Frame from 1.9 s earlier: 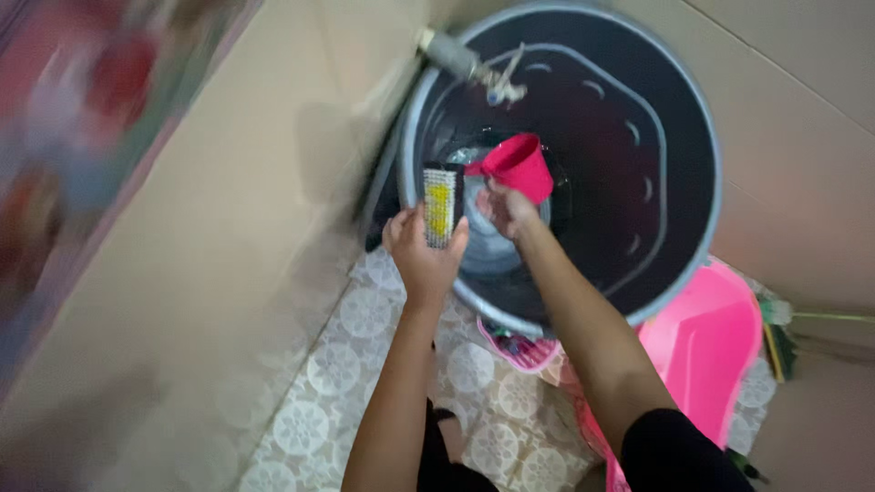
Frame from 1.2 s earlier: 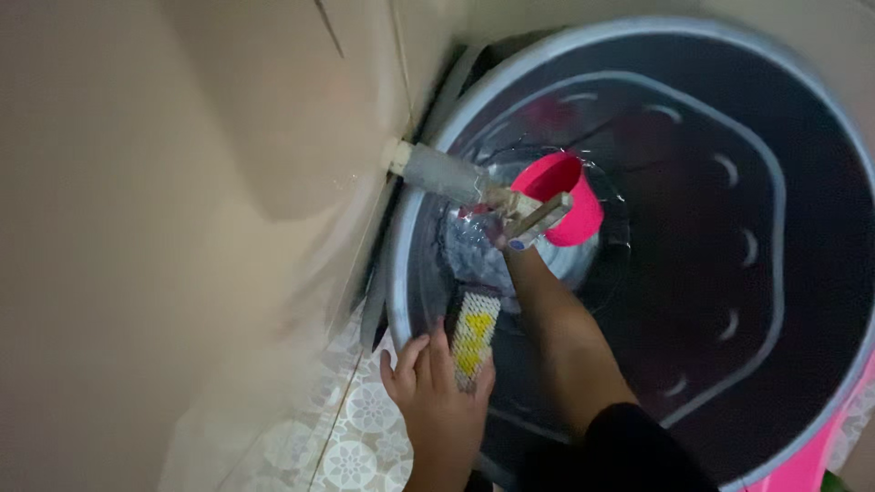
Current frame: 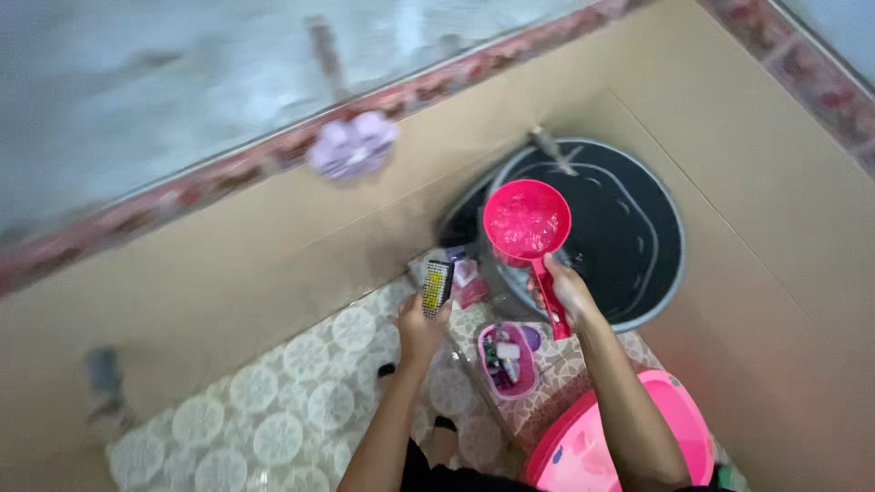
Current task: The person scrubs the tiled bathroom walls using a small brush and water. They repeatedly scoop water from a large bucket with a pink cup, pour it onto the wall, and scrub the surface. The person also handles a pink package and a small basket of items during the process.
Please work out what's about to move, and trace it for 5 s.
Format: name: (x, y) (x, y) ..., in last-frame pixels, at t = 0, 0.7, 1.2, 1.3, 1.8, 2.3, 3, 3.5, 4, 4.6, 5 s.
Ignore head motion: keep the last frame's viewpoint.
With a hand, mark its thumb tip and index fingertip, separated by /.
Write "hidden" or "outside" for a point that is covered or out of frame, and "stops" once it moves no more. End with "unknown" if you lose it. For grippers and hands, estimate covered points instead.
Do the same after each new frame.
small black scrub brush with yellow and white bristles: (437, 286) (259, 379) (283, 329) (292, 320) (290, 307) (277, 311) (305, 301) (339, 273) (387, 254) (513, 251) (542, 198)
pink water dipper cup with handle: (528, 227) (342, 316) (412, 250) (422, 260) (366, 281) (343, 211) (362, 173) (454, 261) (530, 138) (607, 224) (661, 183)
left hand: (450, 305)/(435, 291) (275, 391)/(260, 381) (297, 347)/(280, 339) (307, 335)/(280, 325) (306, 320)/(279, 314) (296, 325)/(271, 318) (322, 314)/(304, 310) (355, 290)/(339, 285) (397, 276)/(378, 262) (522, 269)/(507, 256) (550, 215)/(536, 194)
right hand: (551, 254)/(532, 275) (383, 307)/(372, 319) (442, 263)/(429, 273) (448, 269)/(436, 281) (375, 290)/(367, 301) (387, 245)/(376, 258) (398, 227)/(395, 238) (459, 277)/(450, 283) (468, 208)/(492, 199) (579, 267)/(564, 271) (624, 231)/(616, 231)

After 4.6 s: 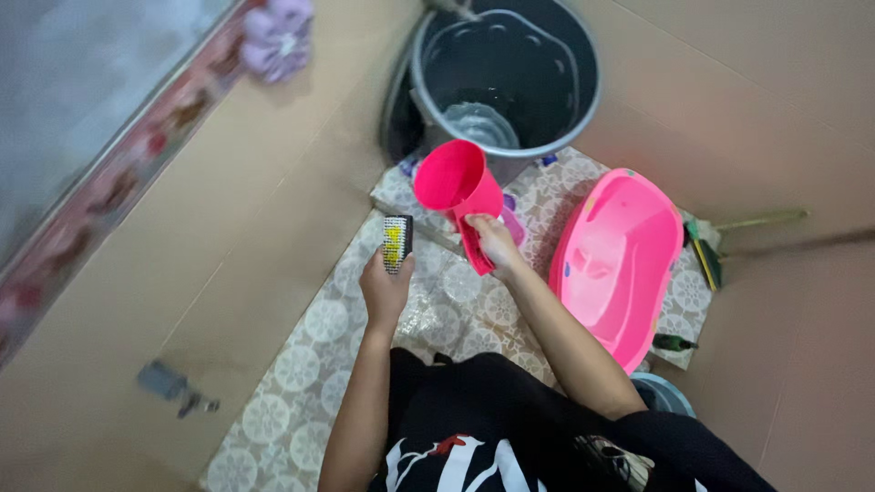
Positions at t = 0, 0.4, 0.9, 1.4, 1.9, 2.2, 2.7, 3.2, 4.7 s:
small black scrub brush with yellow and white bristles: (396, 243) (405, 171) (420, 137) (417, 151) (420, 143) (497, 124) (596, 103) (639, 98) outside
pink water dipper cup with handle: (458, 184) (503, 138) (488, 190) (449, 188) (469, 156) (546, 172) (650, 78) (670, 163) outside
left hand: (412, 256)/(395, 249) (420, 184)/(398, 169) (430, 147)/(404, 133) (430, 158)/(401, 146) (434, 155)/(407, 145) (508, 143)/(485, 123) (606, 125)/(574, 99) (647, 119)/(618, 94) outside
right hand: (471, 217)/(460, 226) (503, 153)/(497, 156) (460, 170)/(469, 174) (442, 156)/(449, 166) (506, 147)/(494, 155) (591, 177)/(574, 185) (719, 60)/(692, 66) (748, 146)/(731, 150) outside

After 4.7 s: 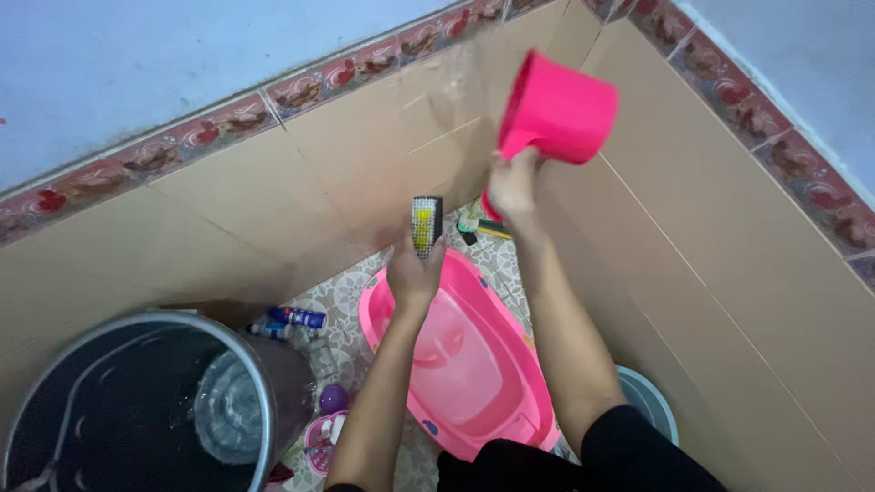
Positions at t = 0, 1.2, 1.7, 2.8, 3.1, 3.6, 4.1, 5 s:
small black scrub brush with yellow and white bristles: (427, 225) outside outside outside outside outside outside outside
pink water dipper cup with handle: (558, 112) (266, 392) stops
left hand: (441, 240)/(410, 223) outside outside outside outside outside outside outside
right hand: (500, 152)/(517, 151) (167, 442)/(166, 449) outside outside outside outside outside outside

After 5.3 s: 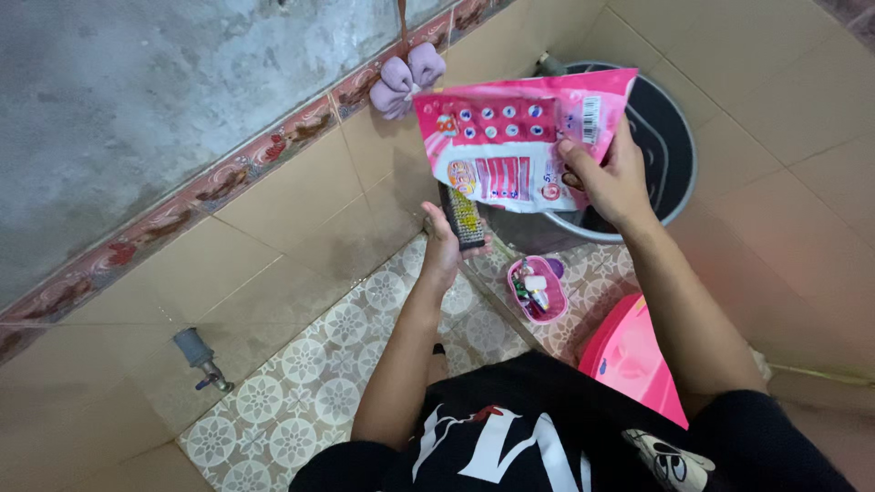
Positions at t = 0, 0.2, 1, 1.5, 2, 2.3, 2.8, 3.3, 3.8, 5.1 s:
small black scrub brush with yellow and white bristles: (463, 219) (460, 218) (450, 227) (438, 222) (376, 213) (338, 213) (291, 227) (305, 218) (310, 219) (654, 279)
pink and white detergent package: (517, 142) (511, 143) (501, 146) (504, 169) (441, 188) (409, 195) (361, 87) (333, 84) (316, 87) hidden
left hand: (427, 202)/(475, 210) (423, 205)/(468, 208) (417, 217)/(460, 219) (467, 228)/(450, 216) (413, 228)/(385, 213) (377, 231)/(351, 213) (334, 242)/(307, 223) (345, 237)/(321, 217) (349, 237)/(326, 217) (658, 271)/(637, 255)
right hand: (563, 148)/(583, 111) (552, 150)/(571, 110) (541, 149)/(555, 119) (556, 174)/(555, 165) (491, 193)/(516, 176) (411, 149)/(409, 133) (363, 19)/(365, 7) (326, 12)/(333, 9) (306, 10)/(315, 8) (679, 287)/(672, 272)

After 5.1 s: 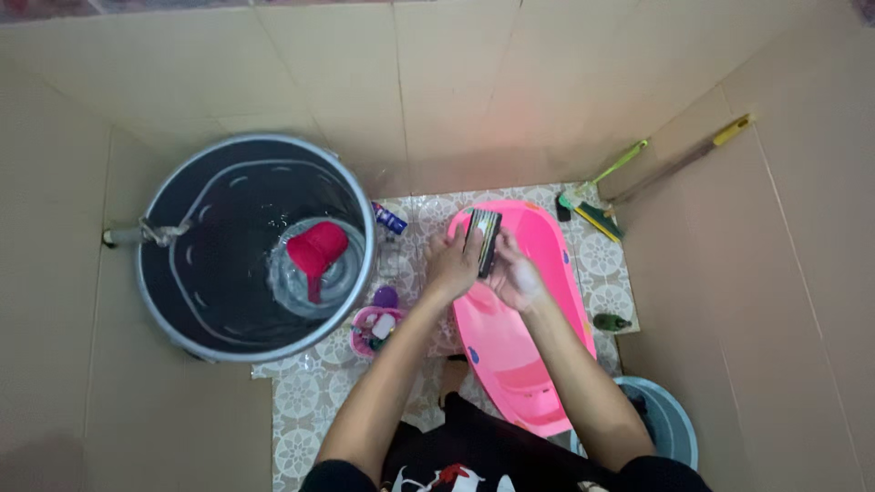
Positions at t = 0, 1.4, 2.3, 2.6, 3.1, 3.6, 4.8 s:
small black scrub brush with yellow and white bristles: (483, 242) (508, 20) (443, 19) (511, 2) (469, 35) outside (430, 51)
left hand: (476, 238)/(458, 228) outside outside outside (435, 75)/(426, 36) (417, 92)/(394, 67) (402, 73)/(370, 56)
right hand: (502, 235)/(490, 223) (488, 27)/(519, 23) (432, 38)/(457, 18) (490, 16)/(520, 10) (458, 50)/(446, 40) (422, 18)/outside (433, 71)/(405, 58)

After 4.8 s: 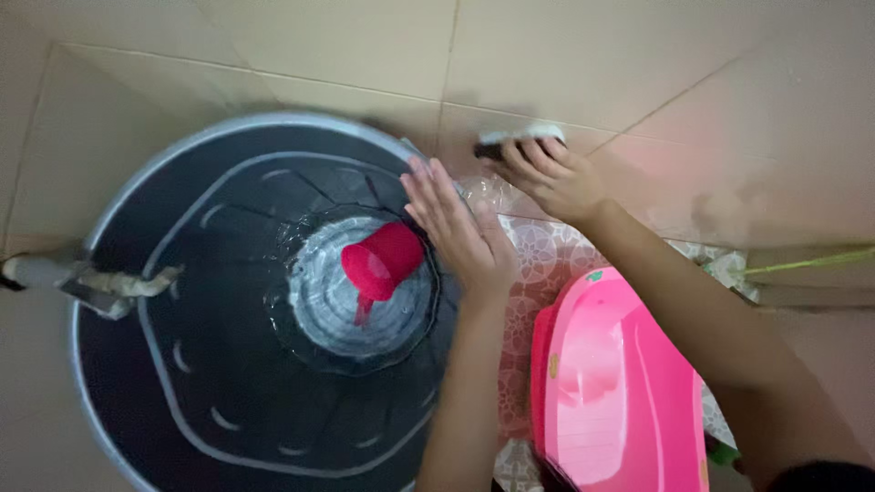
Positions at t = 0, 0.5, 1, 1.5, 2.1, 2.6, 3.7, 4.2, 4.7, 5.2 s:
small black scrub brush with yellow and white bristles: (520, 142) (527, 135) (531, 165) (518, 166) (591, 143) (699, 138) (801, 51) outside outside (829, 29)
left hand: (481, 200)/(431, 163) (477, 204)/(432, 160) (464, 204)/(421, 171) (480, 207)/(442, 167) (543, 218)/(526, 173) (553, 226)/(536, 178) (552, 241)/(529, 195) (525, 142)/(528, 72) outside outside
right hand: (516, 170)/(479, 148) (520, 162)/(484, 140) (526, 183)/(491, 168) (508, 202)/(486, 182) (580, 159)/(593, 146) (666, 151)/(722, 136) (729, 84)/(842, 51) (672, 29)/outside (740, 24)/outside (773, 62)/(872, 8)

